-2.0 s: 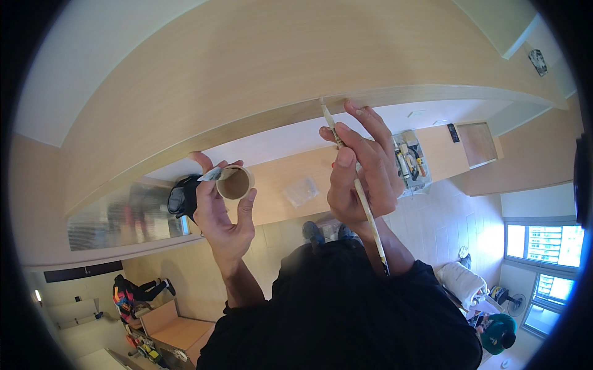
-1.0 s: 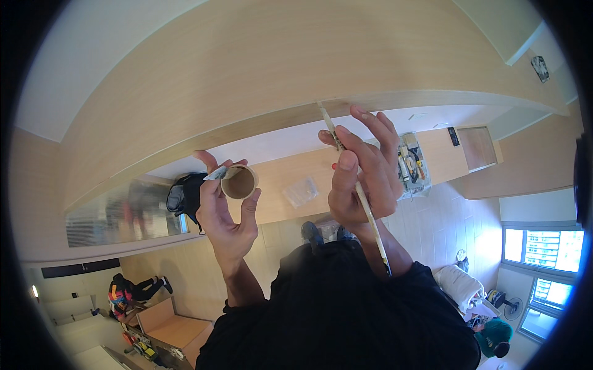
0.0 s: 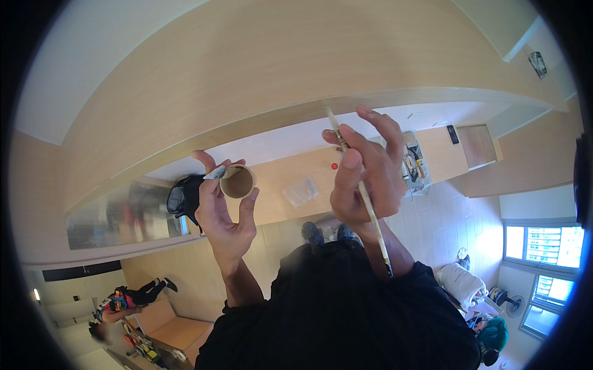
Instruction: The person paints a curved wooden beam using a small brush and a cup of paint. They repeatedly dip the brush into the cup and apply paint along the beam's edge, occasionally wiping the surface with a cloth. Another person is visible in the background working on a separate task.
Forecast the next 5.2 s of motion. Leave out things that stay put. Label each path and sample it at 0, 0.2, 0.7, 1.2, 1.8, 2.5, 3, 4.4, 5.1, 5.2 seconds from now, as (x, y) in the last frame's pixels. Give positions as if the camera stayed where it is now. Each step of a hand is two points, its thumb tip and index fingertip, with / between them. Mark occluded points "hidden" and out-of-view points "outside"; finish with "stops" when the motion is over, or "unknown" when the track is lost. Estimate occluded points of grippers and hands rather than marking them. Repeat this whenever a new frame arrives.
small paint cup with a stubby brush in it: (236, 181) (235, 181) (236, 187) (270, 258) (226, 294) (216, 293) (217, 291) (229, 286) (231, 280) (234, 279)
long thin paintbrush: (362, 190) (358, 188) (363, 213) (256, 235) (224, 272) (205, 278) (208, 277) (224, 267) (229, 262) (233, 260)
left hand: (253, 191)/(226, 170) (252, 191)/(224, 171) (255, 198)/(226, 174) (284, 274)/(269, 238) (243, 303)/(214, 272) (232, 300)/(203, 274) (232, 299)/(203, 271) (244, 294)/(219, 269) (245, 288)/(219, 264) (250, 287)/(225, 263)
right hand: (341, 144)/(338, 124) (340, 144)/(338, 124) (330, 180)/(341, 180) (290, 236)/(290, 225) (302, 142)/(362, 92) (285, 152)/(298, 107) (327, 118)/(349, 92) (340, 107)/(367, 82) (330, 130)/(340, 123) (336, 135)/(343, 131)

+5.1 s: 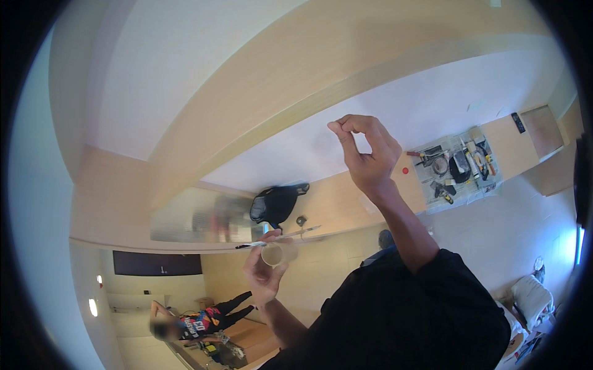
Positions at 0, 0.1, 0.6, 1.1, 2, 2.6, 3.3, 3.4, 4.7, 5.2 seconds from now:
small paint cup with a stubby brush in it: (277, 253) (279, 252) (310, 247) (295, 244) (297, 238) (363, 233) (336, 242) (335, 241) (226, 84) (236, 88)
long thin paintbrush: (277, 238) (280, 236) (306, 229) (293, 227) (296, 221) (360, 210) (447, 187) (448, 187) hidden hidden
left hand: (289, 263)/(268, 237) (294, 262)/(272, 236) (325, 256)/(308, 226) (313, 253)/(296, 225) (315, 248)/(302, 220) (370, 246)/(364, 213) (356, 250)/(327, 220) (355, 248)/(324, 218) (230, 88)/(223, 81) (168, 161)/(139, 144)
right hand: (338, 123)/(341, 115) (345, 126)/(347, 122) (361, 120)/(354, 99) (347, 108)/(343, 83) (324, 178)/(321, 170) (385, 224)/(377, 215) (414, 182)/(411, 178) (416, 180)/(413, 176) unknown

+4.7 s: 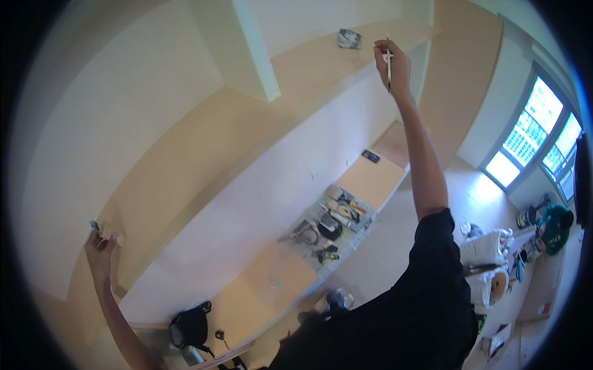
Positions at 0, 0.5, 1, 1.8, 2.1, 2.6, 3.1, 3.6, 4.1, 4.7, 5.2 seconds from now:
long thin paintbrush: (388, 67) hidden hidden (261, 293) (276, 290) (274, 294) (272, 294) (273, 293) (283, 300) (299, 304) (321, 285)
gray folded sanding cloth: (349, 40) (352, 43) (277, 116) (132, 342) (119, 306) (124, 302) (121, 304) (124, 307) (201, 339) (137, 173) (168, 158)
left hand: (114, 234)/(109, 228) (89, 288)/(69, 275) (232, 298)/(208, 283) (129, 341)/(119, 344) (123, 319)/(103, 307) (124, 313)/(103, 298) (122, 316)/(103, 298) (131, 314)/(111, 298) (192, 340)/(182, 335) (136, 187)/(111, 155) (130, 221)/(126, 215)
right hand: (377, 51)/(378, 45) (365, 42)/(366, 35) unknown

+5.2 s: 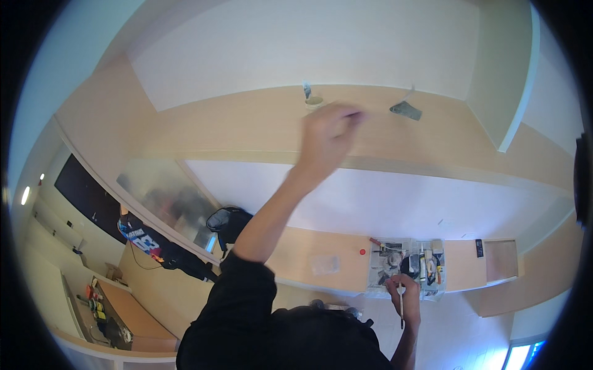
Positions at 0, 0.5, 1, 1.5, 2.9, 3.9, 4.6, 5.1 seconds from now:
small paint cup with a stubby brush in it: (314, 103) (314, 103) (314, 103) (314, 103) (314, 103) (296, 102) (298, 253) (306, 263)
long thin paintbrush: (401, 302) (389, 288) (387, 284) (381, 285) (381, 295) (385, 301) (389, 285) (369, 289)
left hand: (351, 119)/(352, 111) (219, 173)/(218, 145) (225, 172)/(216, 147) (249, 178)/(245, 149) (261, 162)/(272, 151) (304, 109)/(278, 74) (304, 263)/(280, 231) (305, 269)/(301, 269)
right hand: (389, 283)/(392, 283) (373, 274)/(376, 274) (371, 271)/(374, 270) (365, 273)/(368, 273) (368, 282)/(371, 280) (376, 282)/(376, 277) (357, 277)/(358, 274) (318, 266)/(320, 263)

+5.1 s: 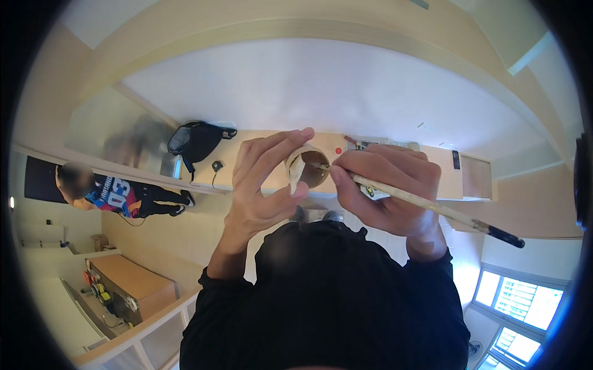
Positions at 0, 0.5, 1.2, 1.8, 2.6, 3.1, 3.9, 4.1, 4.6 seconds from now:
small paint cup with a stubby brush in it: (309, 167) (312, 158) (320, 148) (320, 133) (325, 126) (321, 133) (286, 84) (222, 15) outside
long thin paintbrush: (412, 199) (419, 181) (426, 156) (430, 116) (410, 122) (410, 118) (411, 100) (401, 89) (365, 85)
left hand: (307, 176)/(310, 178) (310, 162)/(321, 166) (321, 154)/(330, 158) (313, 135)/(324, 134) (330, 131)/(334, 129) (321, 139)/(330, 123) (299, 101)/(260, 51) (236, 31)/outside outside
right hand: (336, 171)/(341, 166) (334, 160)/(341, 157) (340, 150)/(351, 142) (360, 117)/(367, 120) (337, 120)/(346, 119) (366, 114)/(368, 121) (403, 89)/(389, 81) (388, 71)/(379, 59) (350, 61)/(353, 57)

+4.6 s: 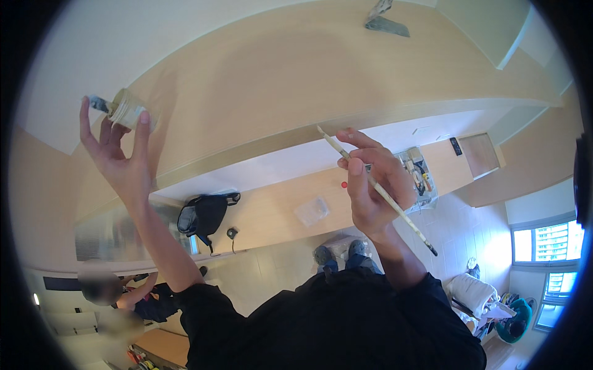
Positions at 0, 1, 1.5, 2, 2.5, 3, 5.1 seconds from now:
long thin paintbrush: (378, 188) (378, 178) (391, 176) (410, 173) (409, 175) (408, 177) (361, 193)
left hand: (148, 112)/(92, 97) (146, 115)/(87, 107) stops
right hand: (352, 159)/(353, 149) (352, 151)/(356, 141) (368, 152)/(370, 137) (394, 144)/(393, 133) (393, 144)/(390, 131) (386, 148)/(389, 134) (335, 167)/(336, 150)

